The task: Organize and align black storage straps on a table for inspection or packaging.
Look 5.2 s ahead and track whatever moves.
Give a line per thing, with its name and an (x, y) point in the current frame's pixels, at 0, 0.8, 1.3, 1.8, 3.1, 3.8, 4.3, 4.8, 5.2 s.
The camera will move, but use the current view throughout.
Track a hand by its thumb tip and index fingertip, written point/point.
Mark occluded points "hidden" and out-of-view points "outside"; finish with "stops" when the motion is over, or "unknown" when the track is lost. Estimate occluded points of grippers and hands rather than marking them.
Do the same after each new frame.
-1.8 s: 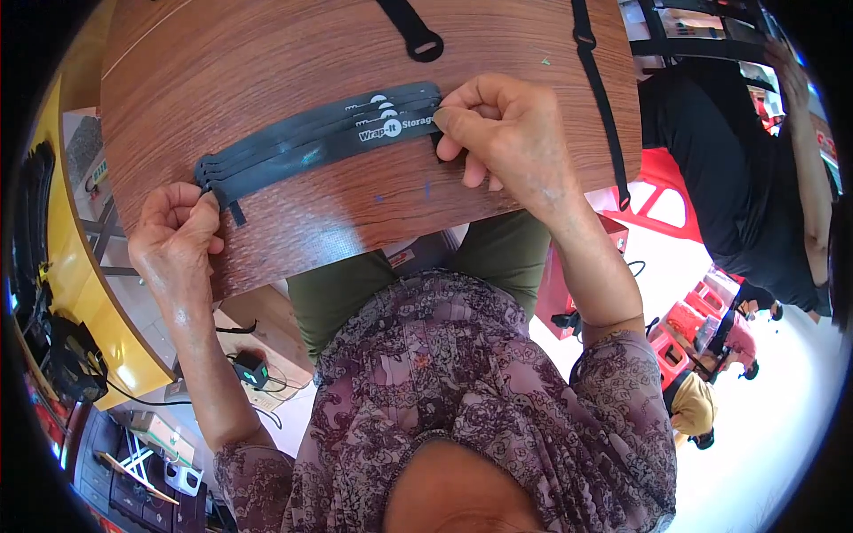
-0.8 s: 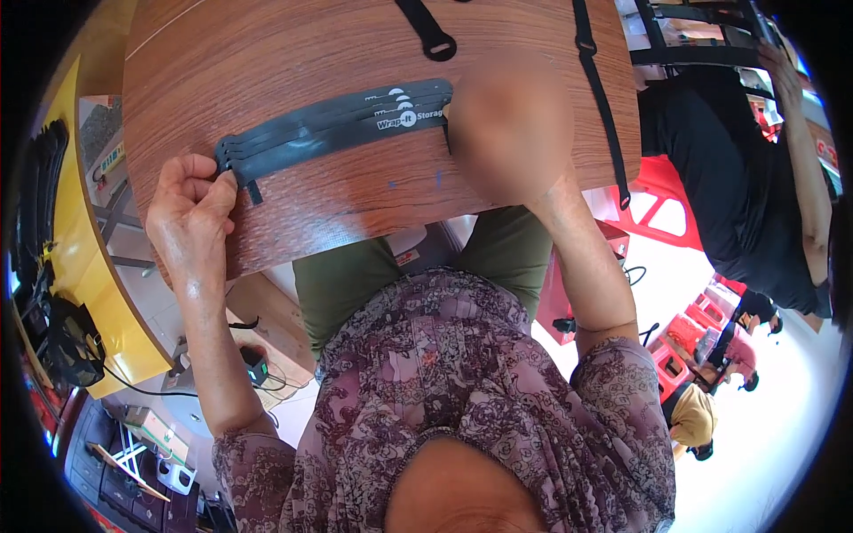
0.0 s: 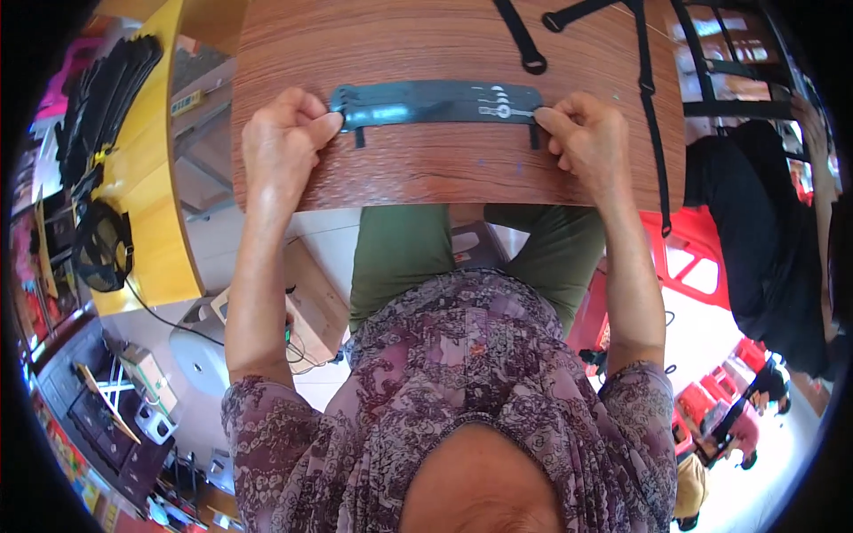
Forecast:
black Wrap-It storage strap: (658, 163) (658, 163) (658, 163) (662, 145) (655, 214) (652, 239) (531, 171) (469, 178) (445, 173)
left hand: (332, 118)/(322, 122) (448, 196)/(418, 96) (427, 197)/(411, 99) (489, 122)/(504, 91) (594, 35)/(601, 29) (649, 223)/(671, 220) (535, 147)/(533, 133) (385, 146)/(388, 141) (346, 166)/(344, 166)
right hand: (545, 114)/(552, 126) (444, 171)/(458, 99) (524, 145)/(550, 97) (667, 159)/(683, 162) (662, 273)/(666, 270) (670, 264)/(667, 243) (586, 224)/(587, 198) (551, 215)/(540, 209) (552, 185)/(542, 178)

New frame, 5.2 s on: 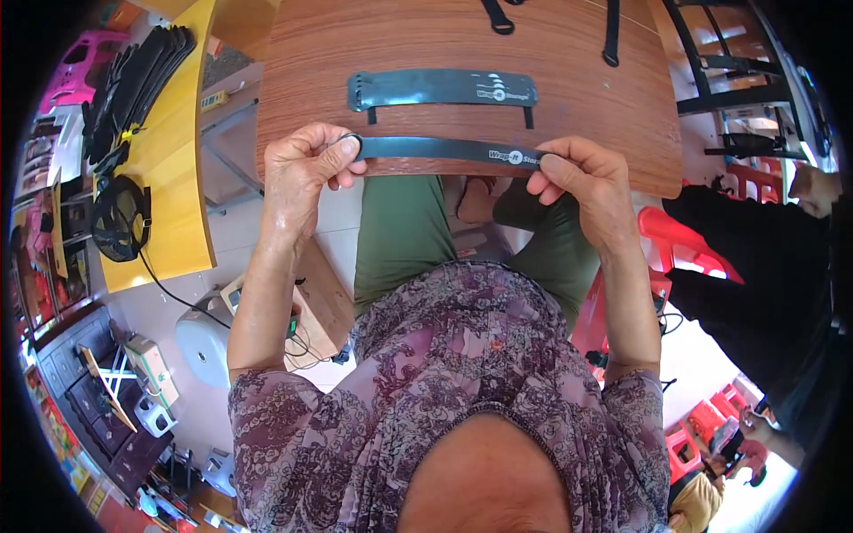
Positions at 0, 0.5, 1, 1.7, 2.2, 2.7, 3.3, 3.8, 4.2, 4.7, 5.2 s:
black Wrap-It storage strap: (446, 148) (440, 112) (444, 104) (437, 104) (439, 105) (440, 105) stops
left hand: (358, 139)/(356, 140) (341, 111)/(346, 115) (341, 109)/(344, 114) (346, 113)/(346, 120) (350, 111)/(347, 124) (348, 113)/(345, 126) (347, 112)/(341, 123) stops
right hand: (546, 159)/(537, 154) (540, 121)/(535, 125) (535, 108)/(534, 116) (537, 107)/(537, 114) (540, 109)/(538, 118) (538, 108)/(537, 117) (535, 109)/(534, 121) (533, 108)/(533, 118) (539, 112)/(535, 124) stops

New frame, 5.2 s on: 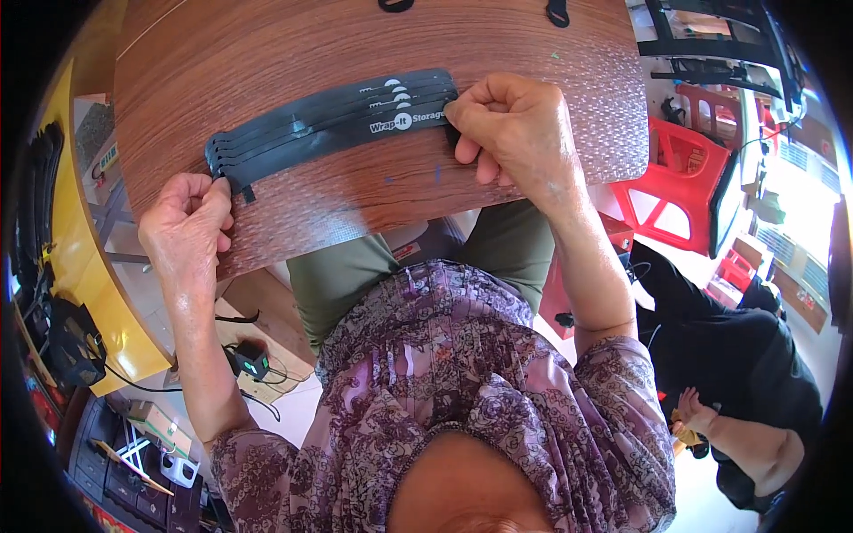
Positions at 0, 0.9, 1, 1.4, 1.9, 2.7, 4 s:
black Wrap-It storage strap: (395, 4) (395, 4) (395, 4) (395, 4) (395, 4) (395, 4) outside
left hand: (222, 181)/(220, 189) (229, 177)/(226, 187) (229, 178)/(227, 188) (224, 171)/(218, 184) (221, 172)/(218, 182) (321, 214)/(255, 146) (393, 9)/outside
right hand: (465, 114)/(466, 126) (462, 104)/(467, 122) (464, 105)/(471, 123) (458, 107)/(467, 127) (459, 105)/(471, 126) (413, 177)/(418, 112) (470, 408)/(455, 386)

